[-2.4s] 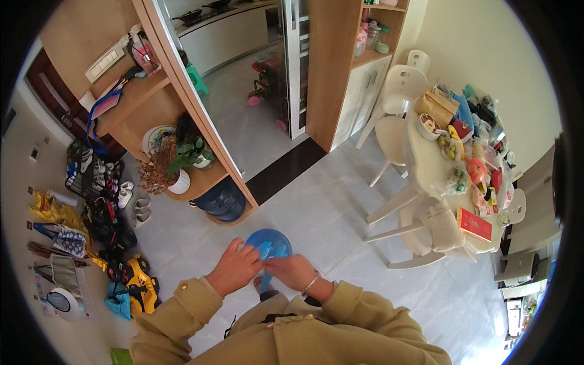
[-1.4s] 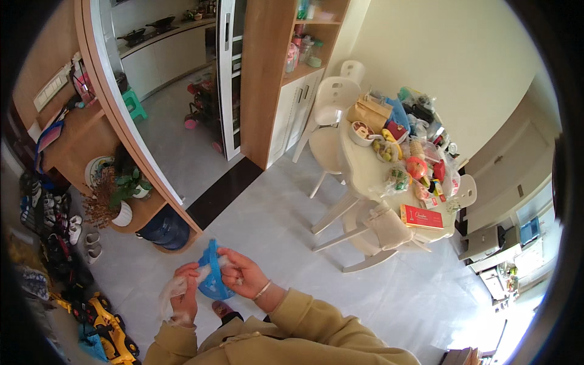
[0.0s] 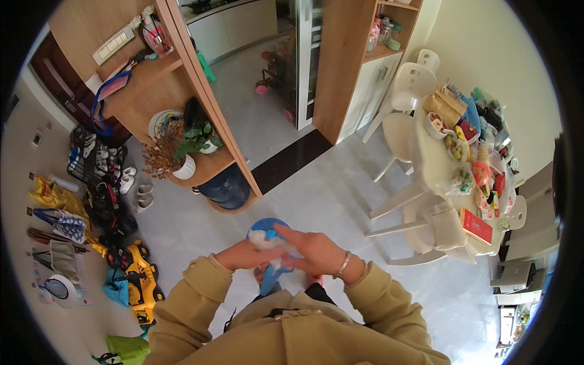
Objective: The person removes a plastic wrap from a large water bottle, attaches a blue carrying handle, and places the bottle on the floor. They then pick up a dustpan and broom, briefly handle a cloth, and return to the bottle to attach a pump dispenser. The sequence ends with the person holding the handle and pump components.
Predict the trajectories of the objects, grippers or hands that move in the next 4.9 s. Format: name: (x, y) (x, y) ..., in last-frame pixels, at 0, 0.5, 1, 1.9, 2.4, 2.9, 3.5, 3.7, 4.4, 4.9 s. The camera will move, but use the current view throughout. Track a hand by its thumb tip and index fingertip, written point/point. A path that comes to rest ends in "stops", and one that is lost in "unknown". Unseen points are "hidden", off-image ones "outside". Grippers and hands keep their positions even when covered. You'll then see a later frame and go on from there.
large blue water bottle: (269, 234) (269, 234) (269, 234) (269, 234) (269, 234) (269, 234) (271, 231) (273, 227) (274, 232) (292, 233)
blue plastic carrying handle: (271, 274) (269, 224) (262, 218) (268, 276) (274, 261) (241, 260) (245, 251) (251, 247) (247, 253) (266, 235)
blue plastic carrying handle: (269, 240) (269, 240) (269, 240) (269, 240) (269, 240) (269, 240) (273, 246) (272, 243) (274, 246) (286, 240)
clear plastic wrap: (262, 242) (259, 243) (261, 253) (256, 257) (270, 256) (235, 253) (251, 253) hidden hidden hidden
left hand: (282, 257)/(287, 257) (268, 243)/(272, 243) (265, 245)/(268, 240) (269, 259)/(271, 254) (257, 255)/(260, 249) (239, 257)/(241, 247) (256, 255)/(253, 249) (265, 256)/(260, 246) (268, 264)/(269, 252) (279, 261)/(287, 247)
right hand: (283, 259)/(275, 237) (278, 262)/(275, 255) (275, 235)/(267, 222) (276, 253)/(270, 253) (290, 254)/(289, 257) (258, 248)/(257, 250) (268, 247)/(267, 248) (267, 244)/(265, 246) (266, 245)/(262, 249) (276, 247)/(278, 239)

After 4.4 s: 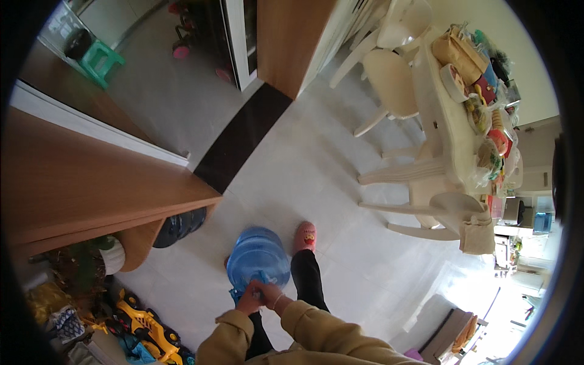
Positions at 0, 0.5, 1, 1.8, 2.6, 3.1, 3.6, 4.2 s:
large blue water bottle: (258, 259) (284, 263) (314, 213) (241, 68) (154, 45) (124, 33) (126, 14) (127, 3)
blue plastic carrying handle: (237, 295) (251, 274) (283, 239) (214, 100) (140, 68) (107, 55) (109, 34) (113, 18)
blue plastic carrying handle: (265, 278) (281, 276) (310, 222) (242, 72) hidden hidden hidden (127, 2)
left hand: (267, 299)/(261, 281) (280, 298)/(281, 275) (330, 256)/(316, 228) (275, 95)/(255, 82) (174, 40)/(164, 48) (122, 36)/(120, 48) (126, 21)/(124, 27) (125, 11)/(126, 11)
right hand: (255, 280)/(252, 283) (271, 287)/(268, 275) (315, 245)/(308, 238) (255, 84)/(250, 85) (161, 63)/(160, 67) (120, 57)/(116, 62) (116, 27)/(118, 29) (121, 10)/(121, 11)

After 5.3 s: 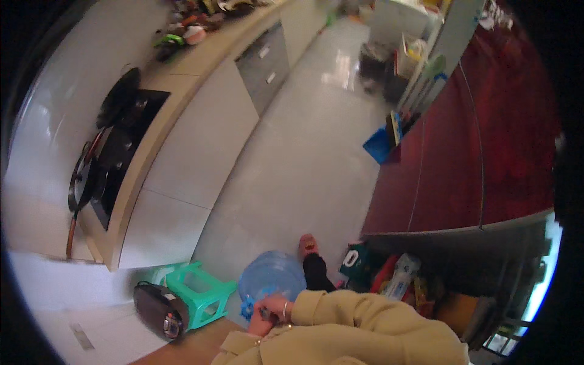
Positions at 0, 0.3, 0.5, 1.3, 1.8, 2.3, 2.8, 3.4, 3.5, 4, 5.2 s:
large blue water bottle: (272, 278) (284, 235) (290, 214) (301, 146) (346, 109) (347, 88) (356, 88) (375, 92) (376, 91) (375, 87) (387, 92)
blue plastic carrying handle: (249, 308) (254, 260) (259, 226) (285, 129) (331, 87) (339, 70) (354, 69) (377, 74) (378, 73) (378, 73) (386, 83)
blue plastic carrying handle: (290, 275) (278, 246) (284, 218) (305, 132) (347, 97) (349, 81) (361, 81) (384, 89) (384, 90) (386, 84) (401, 90)
left hand: (279, 313)/(264, 298) (285, 275)/(272, 254) (285, 245)/(279, 225) (301, 146)/(301, 137) (343, 100)/(344, 97) (348, 76)/(350, 79) (360, 76)/(362, 78) (379, 80)/(384, 80) (378, 77)/(384, 78) (379, 77)/(384, 75) (399, 83)/(394, 86)
right hand: (255, 306)/(256, 305) (263, 259)/(266, 263) (273, 225)/(272, 227) (299, 134)/(297, 134) (342, 98)/(342, 99) (351, 84)/(352, 85) (361, 83)/(361, 84) (386, 89)/(382, 88) (386, 90)/(382, 89) (388, 84)/(386, 84) (409, 90)/(406, 88)

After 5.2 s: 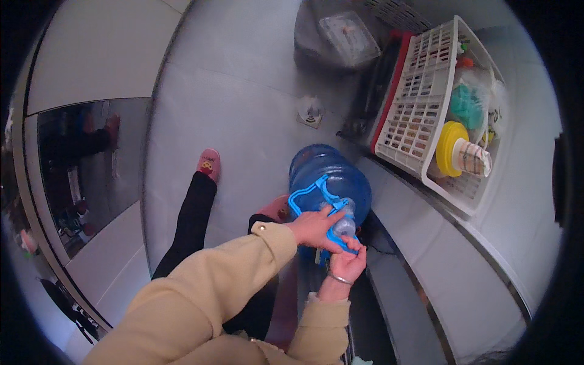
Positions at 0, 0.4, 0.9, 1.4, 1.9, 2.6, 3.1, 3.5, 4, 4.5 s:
blue plastic carrying handle: (321, 204) (316, 206) (335, 197) (314, 281) (120, 278) (186, 303) hidden hidden hidden (30, 274)
blue plastic carrying handle: (344, 244) (341, 246) (323, 244) (323, 275) (210, 278) (239, 278) (36, 201) (14, 187) (42, 243) (49, 238)
left hand: (337, 254)/(342, 211) (326, 242)/(333, 220) (347, 216)/(349, 204) (303, 252)/(303, 247) (182, 297)/(198, 282) (213, 292)/(222, 283) (38, 239)/(37, 217) unknown
right hand: (365, 244)/(359, 247) (361, 251)/(353, 237) (322, 248)/(320, 246) (342, 295)/(340, 293) (208, 285)/(211, 278) (240, 293)/(236, 279) (37, 215)/(38, 190) (16, 205)/(16, 192) (43, 246)/(46, 240) (53, 244)/(48, 232)

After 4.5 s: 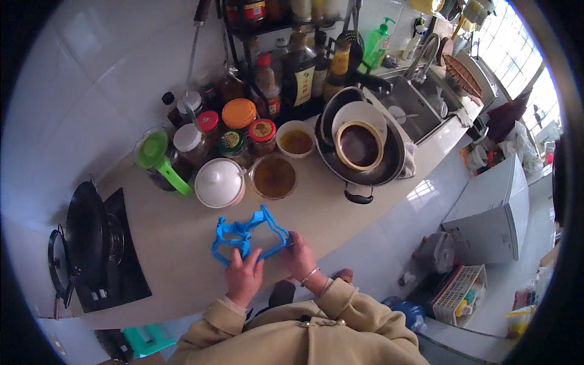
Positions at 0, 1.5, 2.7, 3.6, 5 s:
blue plastic carrying handle: (232, 240) hidden hidden (301, 281) (301, 281)
blue long-handled dustpan: (360, 344) (360, 344) (363, 355) (348, 338) (347, 283)
blue broom with metal handle: (378, 347) (378, 347) hidden (359, 340) (359, 346)
left hand: (261, 265)/(258, 252) outside outside outside (399, 298)/(396, 299)
right hand: (282, 248)/(288, 232) outside outside outside outside

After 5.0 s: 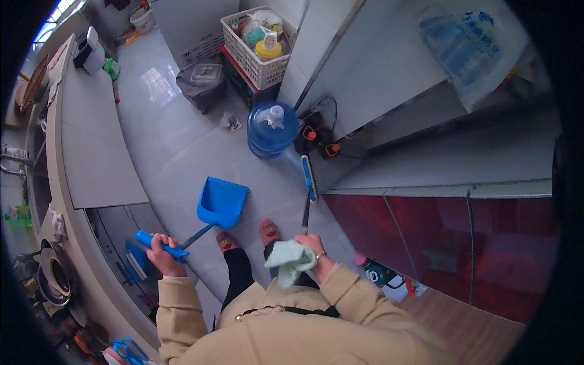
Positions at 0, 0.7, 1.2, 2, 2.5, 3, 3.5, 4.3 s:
blue long-handled dustpan: (222, 203) (224, 196) (199, 206) (182, 212) (163, 220) (176, 210) (188, 215) (185, 322)
blue broom with metal handle: (308, 178) (288, 177) (245, 190) (237, 188) (220, 206) (212, 153) (190, 204) (212, 281)
pale green cloth: (290, 261) (276, 270) (322, 277) (298, 280) (276, 278) (271, 241) (314, 231) (292, 295)
left hand: (155, 233)/(157, 237) (185, 216)/(180, 216) (185, 214)/(180, 214) (155, 227)/(153, 229) (149, 237)/(146, 237) (157, 251)/(153, 252) (164, 264)/(162, 266) (197, 335)/(196, 336)
right hand: (294, 240)/(296, 244) (273, 248)/(284, 240) (309, 256)/(308, 251) (284, 253)/(284, 257) (265, 265)/(262, 259) (255, 217)/(255, 198) (290, 222)/(279, 214) (275, 290)/(272, 290)

